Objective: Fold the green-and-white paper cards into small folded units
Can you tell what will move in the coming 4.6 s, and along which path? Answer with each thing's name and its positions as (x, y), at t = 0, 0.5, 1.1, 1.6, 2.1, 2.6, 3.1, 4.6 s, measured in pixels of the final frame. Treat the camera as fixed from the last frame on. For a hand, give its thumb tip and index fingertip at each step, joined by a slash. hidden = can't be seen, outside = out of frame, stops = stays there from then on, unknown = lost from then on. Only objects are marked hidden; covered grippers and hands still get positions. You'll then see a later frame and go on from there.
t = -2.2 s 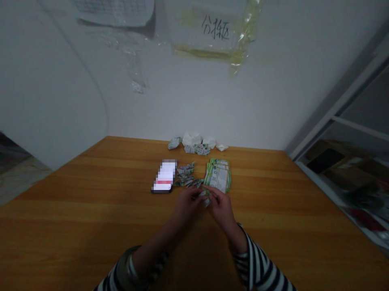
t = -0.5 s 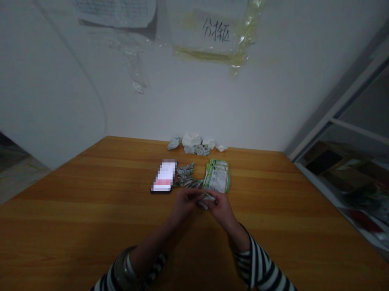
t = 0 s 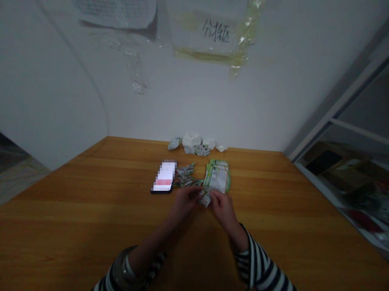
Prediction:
right hand: (210, 194)/(205, 200) (202, 200)/(203, 202) (208, 195)/(205, 188) (209, 204)/(206, 189) (212, 196)/(208, 193) (213, 198)/(210, 189) (214, 196)/(210, 195) (205, 197)/(210, 188)

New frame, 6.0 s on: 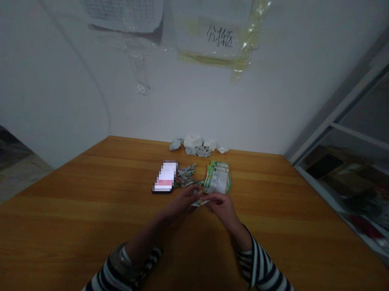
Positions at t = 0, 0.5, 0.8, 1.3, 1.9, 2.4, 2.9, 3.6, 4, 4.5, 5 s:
small folded green-and-white paper card: (201, 201) (206, 194) (208, 191) (208, 192) (208, 194) (208, 195) (208, 200) (206, 195) (203, 196) (207, 196) (207, 197)
left hand: (203, 191)/(203, 192) (203, 192)/(204, 193) (203, 194)/(203, 192) (206, 193)/(200, 196) (207, 193)/(202, 188) (206, 194)/(207, 189) (211, 198)/(214, 207) (207, 199)/(208, 188) (204, 193)/(202, 186) (206, 194)/(207, 190) (204, 196)/(210, 193)
right hand: (204, 201)/(204, 201) (209, 195)/(210, 195) (212, 195)/(213, 197) (212, 192)/(214, 196) (211, 193)/(213, 189) (208, 196)/(210, 190) unknown

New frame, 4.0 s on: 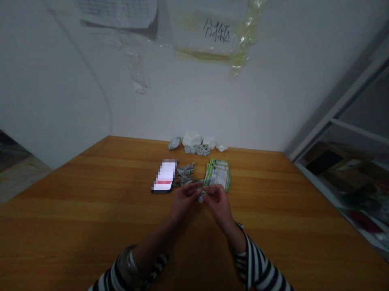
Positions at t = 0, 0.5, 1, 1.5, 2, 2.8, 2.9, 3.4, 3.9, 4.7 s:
left hand: (203, 191)/(201, 184) (205, 193)/(206, 189) (204, 195)/(209, 192) (202, 197)/(210, 191) (206, 197)/(212, 191) (207, 201)/(206, 196) (201, 199)/(203, 199) (202, 202)/(207, 200) (201, 199)/(202, 201) (203, 197)/(206, 196)
right hand: (204, 196)/(208, 190) (202, 199)/(205, 210) (206, 196)/(201, 194) (208, 194)/(202, 193) (207, 196)/(204, 195) (218, 190)/(216, 191) (218, 191)/(212, 191) (209, 202)/(205, 198) (210, 196)/(208, 198) (211, 196)/(209, 196)

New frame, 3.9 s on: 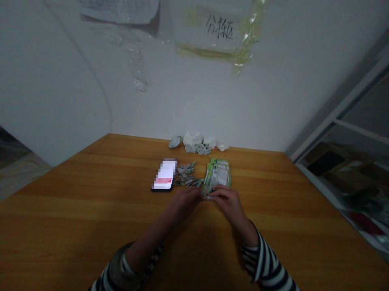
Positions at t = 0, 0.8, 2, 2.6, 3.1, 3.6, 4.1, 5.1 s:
small folded green-and-white paper card: (207, 196) (206, 195) (194, 193) (192, 195) (197, 193) (198, 192) (196, 183) hidden
green-and-white printed paper card: (219, 178) (219, 178) (219, 178) (219, 178) (219, 178) (219, 178) (224, 187) (206, 193)
left hand: (201, 199)/(203, 201) (204, 197)/(206, 196) (191, 185)/(190, 177) (179, 173)/(181, 170) (196, 187)/(200, 180) (200, 190)/(204, 184) (201, 191)/(205, 187) (199, 189)/(202, 184)
right hand: (211, 196)/(209, 198) (211, 196)/(210, 196) (216, 195)/(215, 182) (216, 195)/(210, 187) (218, 192)/(212, 182) (221, 191)/(214, 181) (219, 188)/(217, 183) (212, 194)/(212, 196)

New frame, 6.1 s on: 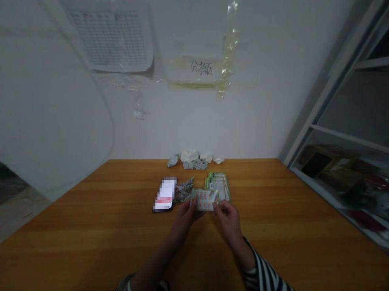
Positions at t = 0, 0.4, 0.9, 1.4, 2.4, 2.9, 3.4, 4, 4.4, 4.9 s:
green-and-white printed paper card: (204, 200) (205, 200) (209, 224) (204, 216) (207, 221) (201, 202) (209, 198) (207, 202) (206, 201) (206, 207)
left hand: (199, 199)/(203, 198) (198, 199)/(202, 199) (206, 214)/(205, 221) (200, 202)/(201, 209) (205, 216)/(201, 225) (198, 202)/(195, 208) (205, 209)/(203, 196) (203, 208)/(204, 207) (201, 203)/(198, 195) (203, 206)/(203, 202)
right hand: (214, 204)/(218, 214) (215, 203)/(219, 211) (210, 213)/(213, 221) (209, 210)/(211, 221) (211, 206)/(210, 203) (205, 227)/(205, 199) (216, 204)/(213, 204) (213, 207)/(216, 214) (210, 208)/(218, 217) (210, 207)/(215, 217)

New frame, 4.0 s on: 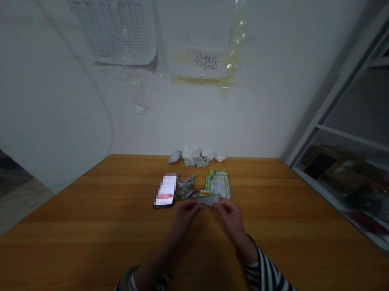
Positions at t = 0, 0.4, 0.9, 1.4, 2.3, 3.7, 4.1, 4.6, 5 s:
green-and-white printed paper card: (208, 200) (207, 199) (208, 205) (210, 203) (210, 213) (210, 207) (200, 198) (205, 214) (205, 219)
left hand: (204, 206)/(205, 204) (202, 201)/(199, 193) (204, 203)/(204, 199) (204, 202)/(206, 202) (206, 207)/(209, 211) (206, 206)/(205, 215) (194, 196)/(197, 199) (200, 207)/(203, 213) (200, 209)/(202, 216)
right hand: (214, 204)/(217, 212) (211, 206)/(219, 215) (211, 204)/(216, 215) (211, 204)/(216, 216) (211, 206)/(214, 201) (216, 202)/(218, 213) (215, 202)/(212, 192) (209, 225)/(203, 206) (209, 230)/(202, 212)

